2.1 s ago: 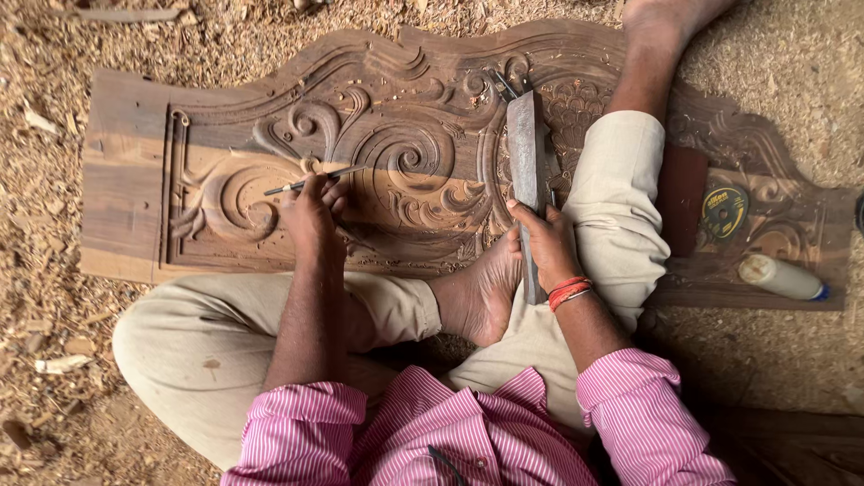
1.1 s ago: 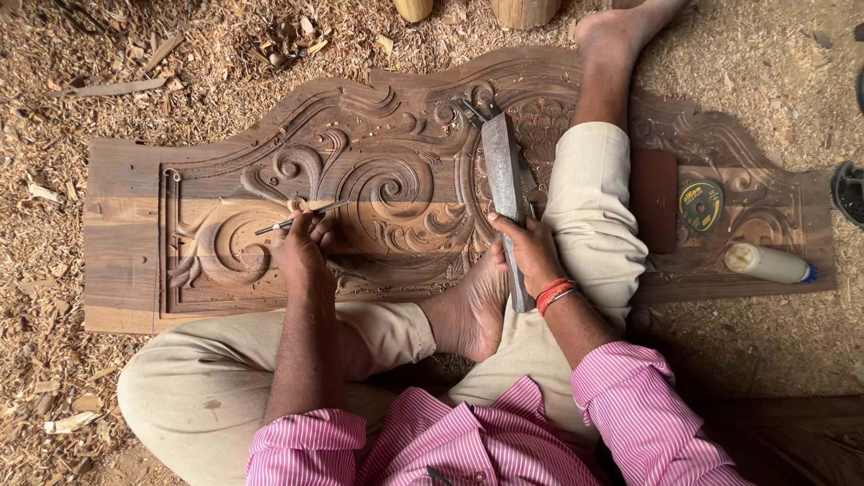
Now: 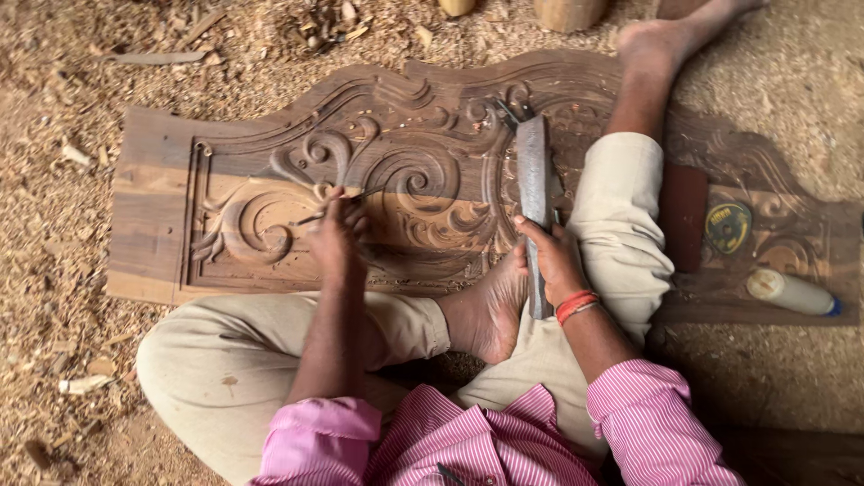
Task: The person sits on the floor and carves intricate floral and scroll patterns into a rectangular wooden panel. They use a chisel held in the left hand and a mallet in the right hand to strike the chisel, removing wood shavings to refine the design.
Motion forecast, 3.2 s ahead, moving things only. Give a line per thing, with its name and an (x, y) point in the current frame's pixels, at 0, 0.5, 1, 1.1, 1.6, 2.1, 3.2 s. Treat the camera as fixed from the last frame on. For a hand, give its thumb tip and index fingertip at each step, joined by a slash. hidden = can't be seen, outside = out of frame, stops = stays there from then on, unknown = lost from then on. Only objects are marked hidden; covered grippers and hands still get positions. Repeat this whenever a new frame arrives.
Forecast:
thin metal carving chisel: (336, 207) (356, 205) (354, 207) (352, 214) hidden hidden hidden
long dark wooden bar mallet: (536, 213) (529, 207) (429, 158) (326, 173) (302, 152) (314, 131) (315, 132)
left hand: (338, 196)/(340, 187) (357, 193)/(355, 179) (357, 194)/(356, 181) (361, 195)/(361, 184) (363, 190)/(364, 187) (367, 182)/(379, 193) (358, 178)/(357, 178)
right hand: (518, 219)/(521, 230) (512, 217)/(515, 225) (441, 217)/(456, 202) (383, 199)/(373, 148) (301, 160)/(273, 169) (310, 142)/(287, 146) (309, 142)/(279, 144)

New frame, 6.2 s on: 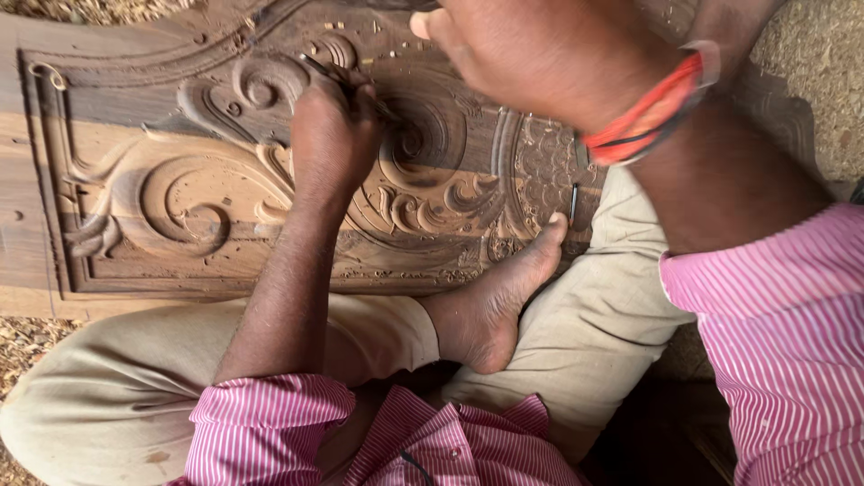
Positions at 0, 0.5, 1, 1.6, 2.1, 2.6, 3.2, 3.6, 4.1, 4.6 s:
thin metal carving chisel: (346, 88) (359, 83) (380, 74) (400, 76) (286, 181) (267, 202) (157, 190) (151, 191) (154, 194) (158, 191)
long dark wooden bar mallet: hidden (402, 25) (474, 19) (515, 32) (559, 229) (536, 218) (530, 212) stops
left hand: (368, 91)/(364, 96) (372, 87)/(369, 94) (387, 75)/(380, 83) (411, 70)/(400, 85) (292, 191)/(264, 140) (266, 208)/(268, 176) (154, 192)/(151, 164) (148, 190)/(143, 160) (152, 195)/(148, 163) (153, 191)/(150, 159)
right hand: (423, 38)/(451, 15) (471, 41)/(487, 23) (490, 51)/(516, 19) (543, 99)/outside (541, 256)/(536, 233) (534, 228)/(518, 222) (539, 213)/(517, 213) stops

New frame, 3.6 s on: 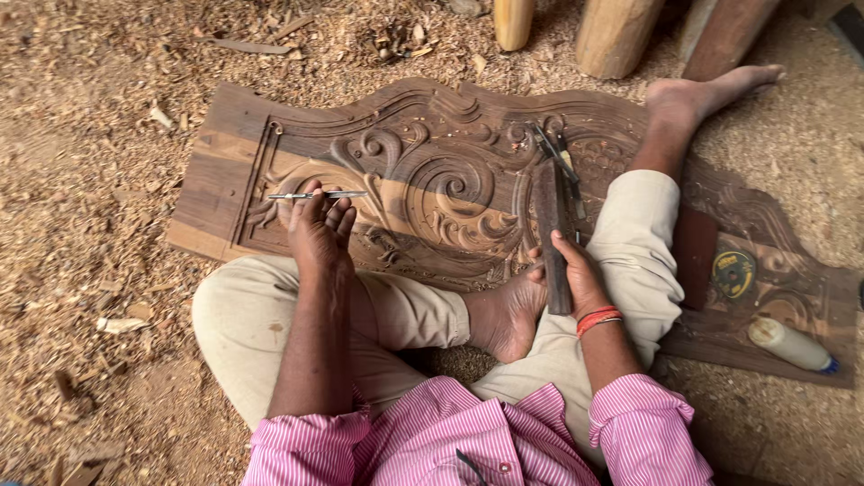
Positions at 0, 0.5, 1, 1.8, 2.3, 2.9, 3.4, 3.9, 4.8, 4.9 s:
thin metal carving chisel: (316, 196) (317, 198) (319, 196) (327, 195) (328, 197) (329, 200) (334, 199) stops
left hand: (316, 191)/(316, 182) (317, 195)/(317, 184) (318, 192)/(319, 182) (329, 194)/(326, 182) (330, 196)/(329, 187) (332, 197)/(330, 187) (335, 197)/(335, 187) stops

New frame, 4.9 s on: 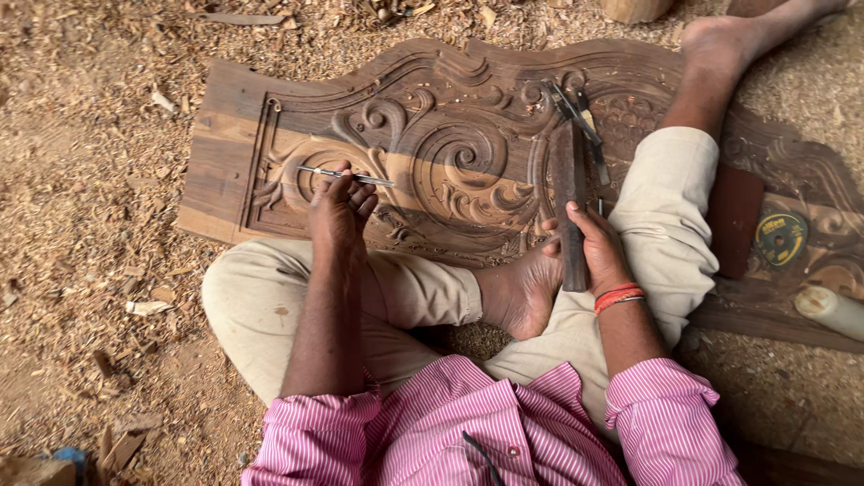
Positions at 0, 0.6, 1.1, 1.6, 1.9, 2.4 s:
thin metal carving chisel: (346, 175) (346, 178) (358, 173) (425, 213) (388, 160) (337, 100)
long dark wooden bar mallet: (571, 207) (570, 208) (572, 207) (564, 214) (557, 228) (505, 184)
left hand: (345, 172)/(346, 162) (346, 174)/(348, 163) (365, 179)/(356, 163) (424, 205)/(418, 204) (395, 164)/(388, 152) (345, 99)/(334, 98)
right hand: (573, 205)/(560, 210) (574, 206)/(561, 214) (573, 208)/(562, 212) (560, 234)/(554, 215) (552, 252)/(542, 222) (500, 210)/(504, 190)

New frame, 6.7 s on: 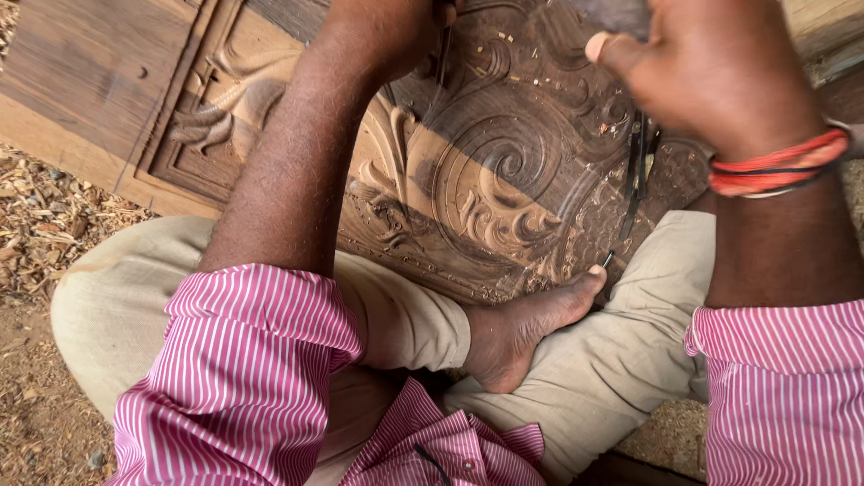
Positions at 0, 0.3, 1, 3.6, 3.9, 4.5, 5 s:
thin metal carving chisel: (444, 40) hidden hidden (449, 59) (448, 57) (447, 52) (444, 50)
long dark wooden bar mallet: (618, 16) (599, 24) (600, 40) (620, 63) (596, 68) (602, 64) (590, 80)
right hand: (602, 40)/(644, 29) (593, 58)/(618, 17) (595, 72)/(620, 27) (593, 97)/(639, 9) (585, 113)/(623, 25) (581, 100)/(633, 18) (580, 127)/(620, 46)

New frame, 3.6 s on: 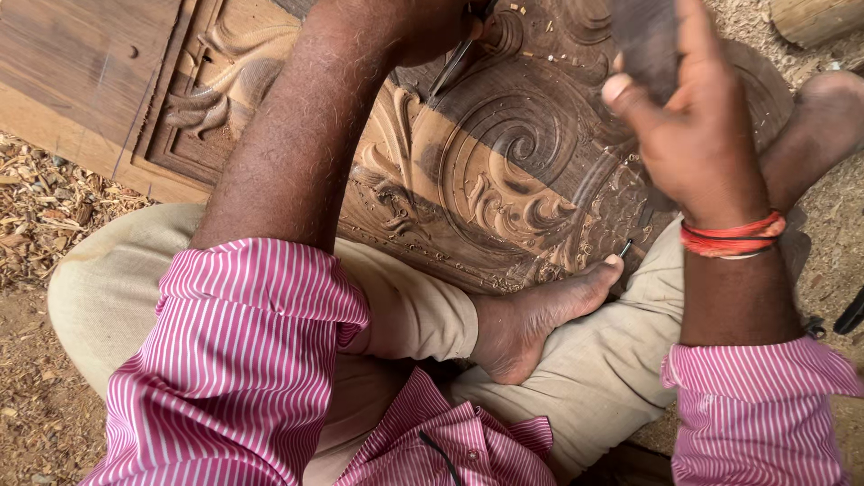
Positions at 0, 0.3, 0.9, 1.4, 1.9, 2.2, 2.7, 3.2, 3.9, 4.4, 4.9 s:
thin metal carving chisel: (463, 47) (462, 45) (460, 40) (457, 38) (460, 33) (461, 31) (456, 25) (456, 26) (450, 19) (450, 13) (446, 6)
long dark wooden bar mallet: (645, 47) (619, 53) (626, 50) (612, 67) (664, 82) (660, 83) (621, 56) (623, 61) (613, 49) (643, 44) (613, 32)
right hand: (615, 85)/outside (606, 102)/(649, 6) (602, 88)/outside (601, 117)/(645, 29) (607, 102)/(659, 32) (618, 95)/(658, 45) (607, 92)/(636, 50) (610, 96)/(637, 42) (608, 91)/(640, 27) (609, 64)/(636, 27) (606, 82)/outside

